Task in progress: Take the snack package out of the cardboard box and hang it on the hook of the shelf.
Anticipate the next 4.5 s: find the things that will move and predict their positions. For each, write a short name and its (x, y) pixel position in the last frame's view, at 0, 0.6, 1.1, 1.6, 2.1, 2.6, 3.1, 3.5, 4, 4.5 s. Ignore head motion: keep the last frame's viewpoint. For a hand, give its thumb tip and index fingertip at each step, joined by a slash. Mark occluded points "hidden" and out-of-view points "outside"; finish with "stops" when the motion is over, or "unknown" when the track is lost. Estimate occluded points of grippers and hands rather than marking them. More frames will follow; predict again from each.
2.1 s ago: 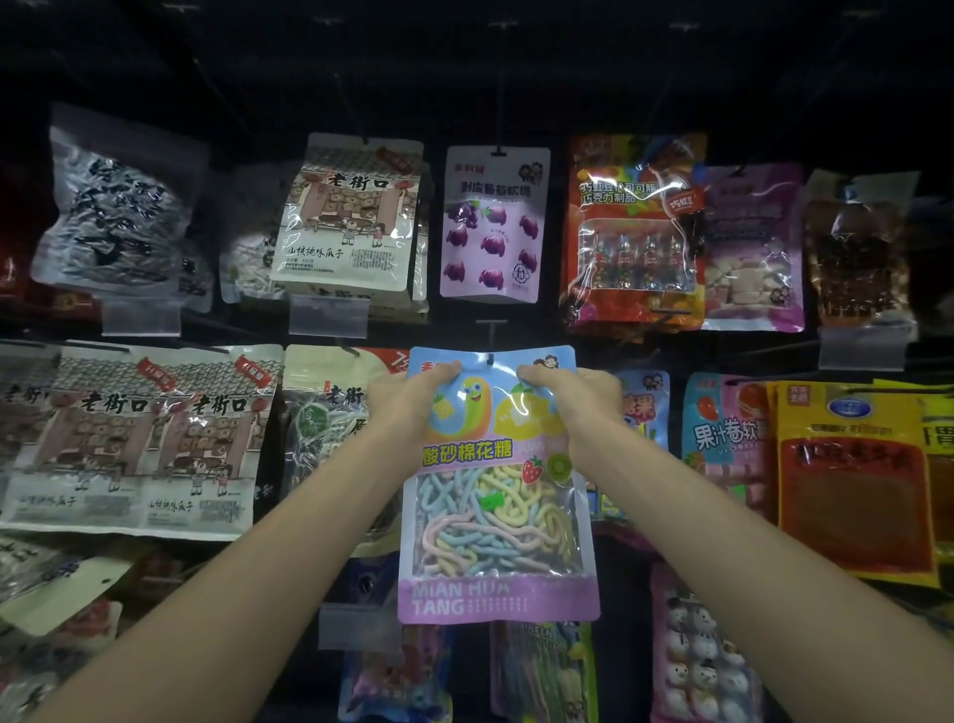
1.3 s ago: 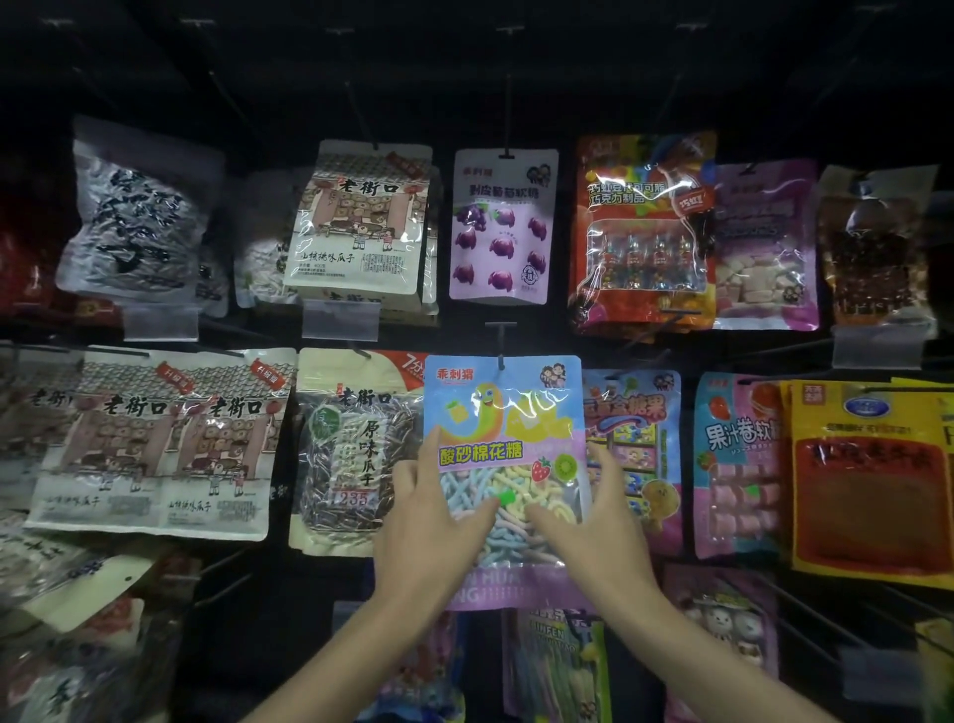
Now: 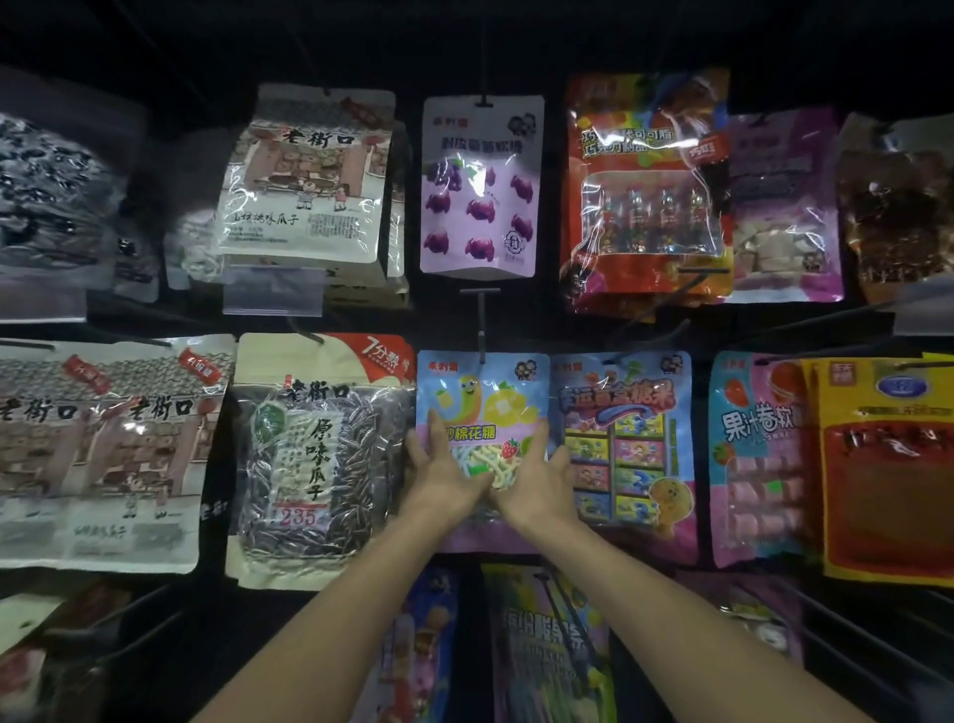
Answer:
left hand: (490, 476)/(431, 403) (473, 492)/(439, 415) (457, 512)/(459, 426) (450, 544)/(464, 457) (549, 623)/(535, 506) outside unknown
right hand: (484, 482)/(548, 415) (509, 506)/(536, 423) (508, 524)/(499, 436) (533, 538)/(511, 455) (573, 621)/(576, 496) outside unknown

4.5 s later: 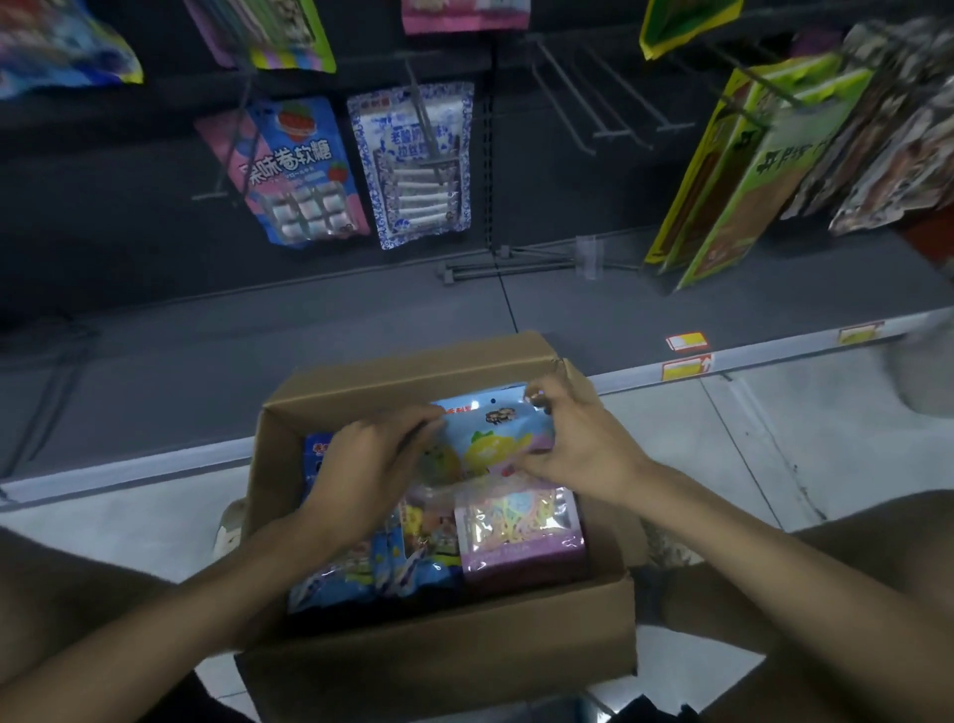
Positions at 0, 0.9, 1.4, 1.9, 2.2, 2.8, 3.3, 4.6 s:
blue and pink marshmallow candy bag: (484, 447) (404, 365) (322, 307) hidden hidden hidden hidden hidden
left hand: (436, 419)/(439, 423) (407, 420)/(400, 395) (337, 370)/(329, 335) outside unknown
right hand: (509, 463)/(527, 401) (460, 353)/(456, 364) (370, 305)/(375, 285) outside unknown

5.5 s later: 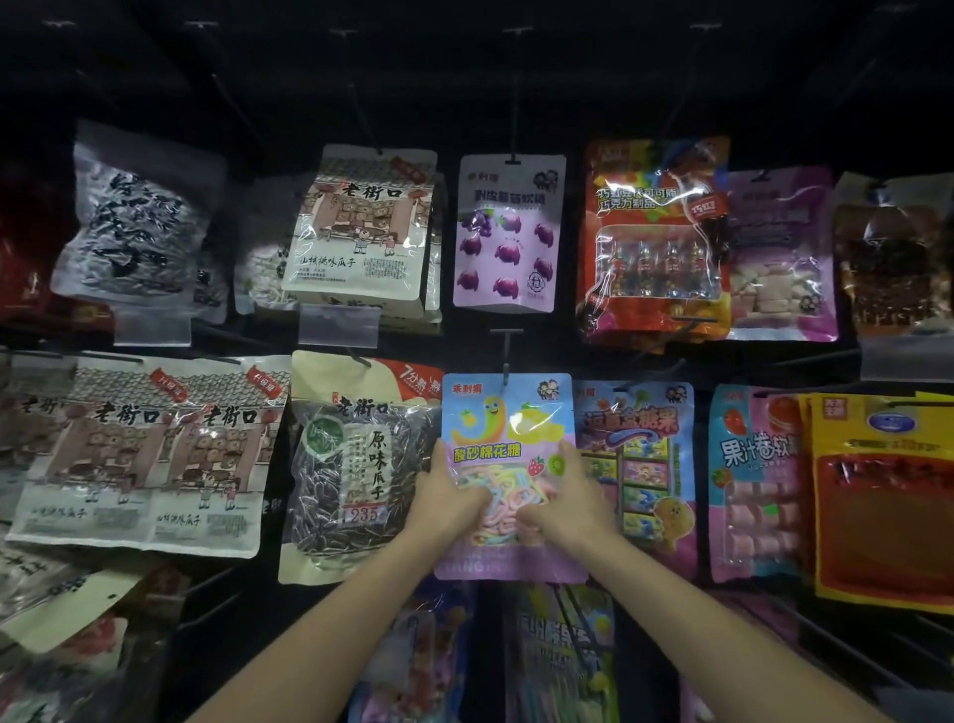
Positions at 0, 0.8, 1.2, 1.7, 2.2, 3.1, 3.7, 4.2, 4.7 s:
left hand: (485, 497)/(461, 444) (484, 490)/(441, 432) (460, 513)/(485, 460) (482, 534)/(487, 463) (471, 549)/(495, 473) outside unknown
right hand: (519, 518)/(560, 436) (514, 523)/(551, 445) (548, 530)/(525, 483) (543, 551)/(516, 474) (559, 552)/(527, 465) outside/(743, 714) outside unknown

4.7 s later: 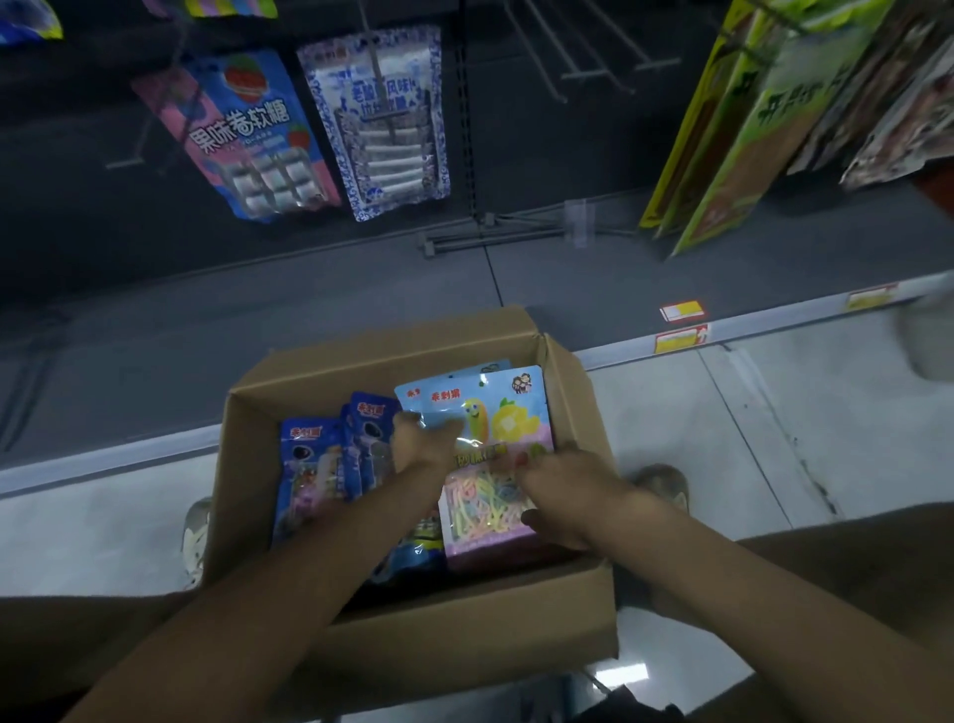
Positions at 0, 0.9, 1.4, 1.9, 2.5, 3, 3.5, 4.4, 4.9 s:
blue and pink marshmallow candy bag: (481, 459) (473, 445) (366, 374) (362, 339) (222, 271) outside hidden hidden hidden
left hand: (458, 420)/(424, 418) (455, 455)/(449, 441) (348, 379)/(355, 377) (327, 338)/(345, 337) (245, 299)/(258, 284) outside/(1, 116) unknown
right hand: (524, 505)/(518, 463) (521, 502)/(522, 479) (483, 442)/(481, 423) (398, 318)/(403, 320) (269, 256)/(312, 253) outside unknown

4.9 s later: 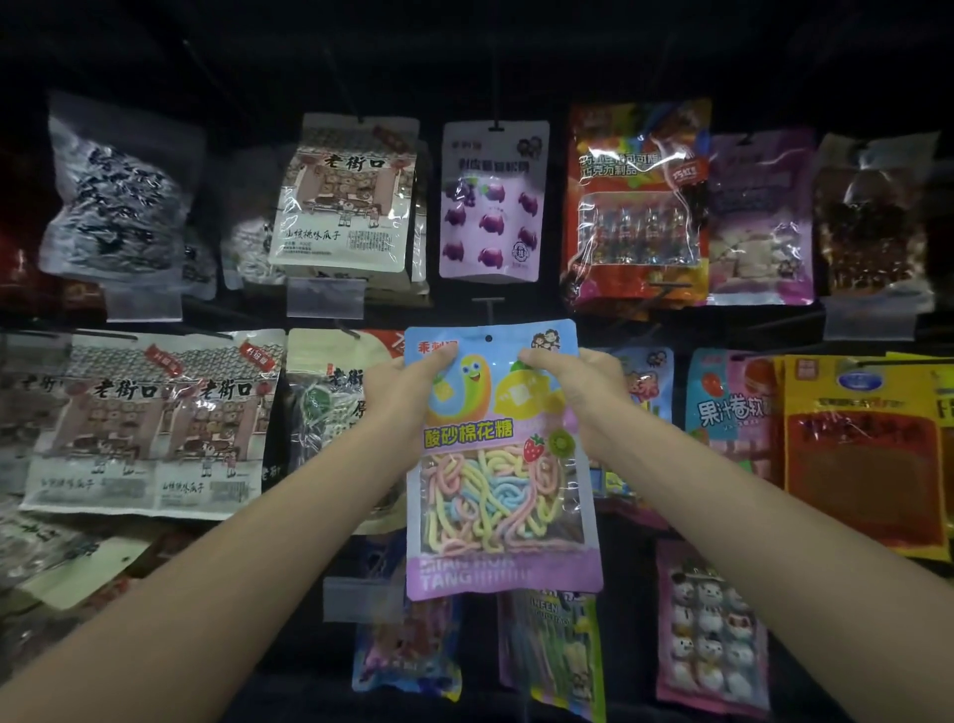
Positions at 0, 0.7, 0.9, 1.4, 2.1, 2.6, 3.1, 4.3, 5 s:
blue and pink marshmallow candy bag: (498, 458) (496, 458) (495, 453) (490, 459) (492, 450) (491, 433) stops
left hand: (462, 350)/(450, 361) (462, 346)/(447, 359) (461, 342)/(448, 355) (460, 362)/(452, 373) (463, 454)/(444, 416) (465, 430)/(453, 419) (480, 432)/(422, 409) (489, 463)/(447, 405) (479, 501)/(480, 429)
right hand: (519, 359)/(530, 361) (516, 355)/(531, 360) (518, 351)/(527, 356) (523, 363)/(534, 373) (507, 467)/(565, 395) (497, 440)/(555, 397) (498, 447)/(552, 408) (504, 454)/(518, 397) (532, 500)/(499, 425)

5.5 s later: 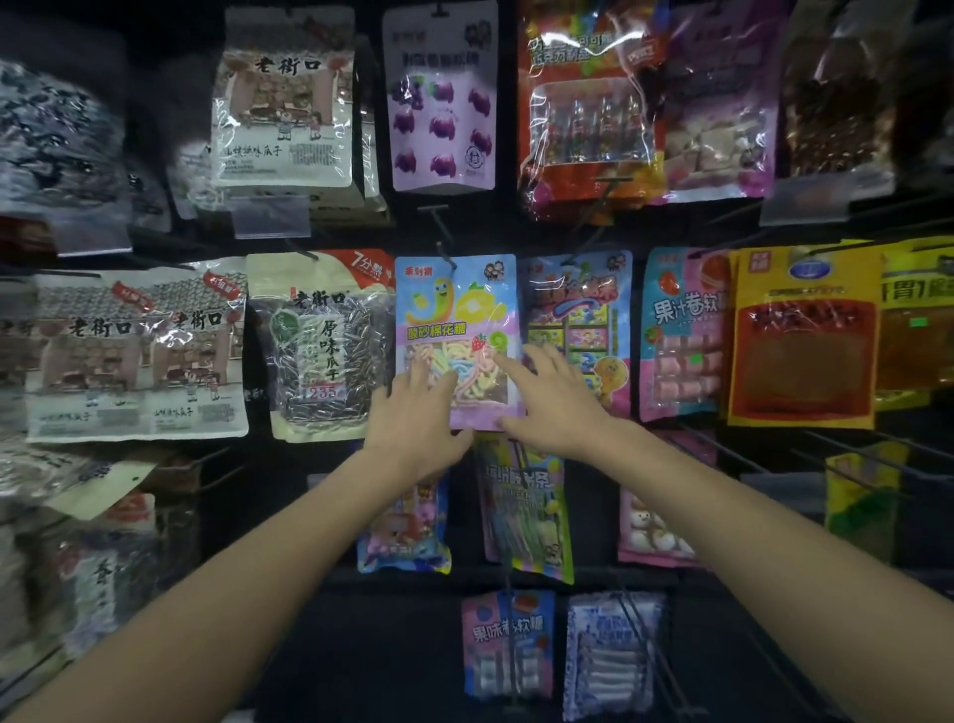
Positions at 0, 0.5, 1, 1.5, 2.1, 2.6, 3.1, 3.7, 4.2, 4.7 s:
blue and pink marshmallow candy bag: hidden hidden outside outside outside outside outside outside outside (512, 656)
left hand: (472, 426)/(450, 372) (578, 627)/(545, 535) outside outside outside outside outside outside outside (474, 634)/(467, 613)
right hand: (498, 416)/(498, 347) (614, 618)/(606, 501) outside outside outside outside outside outside outside (558, 570)/(551, 577)

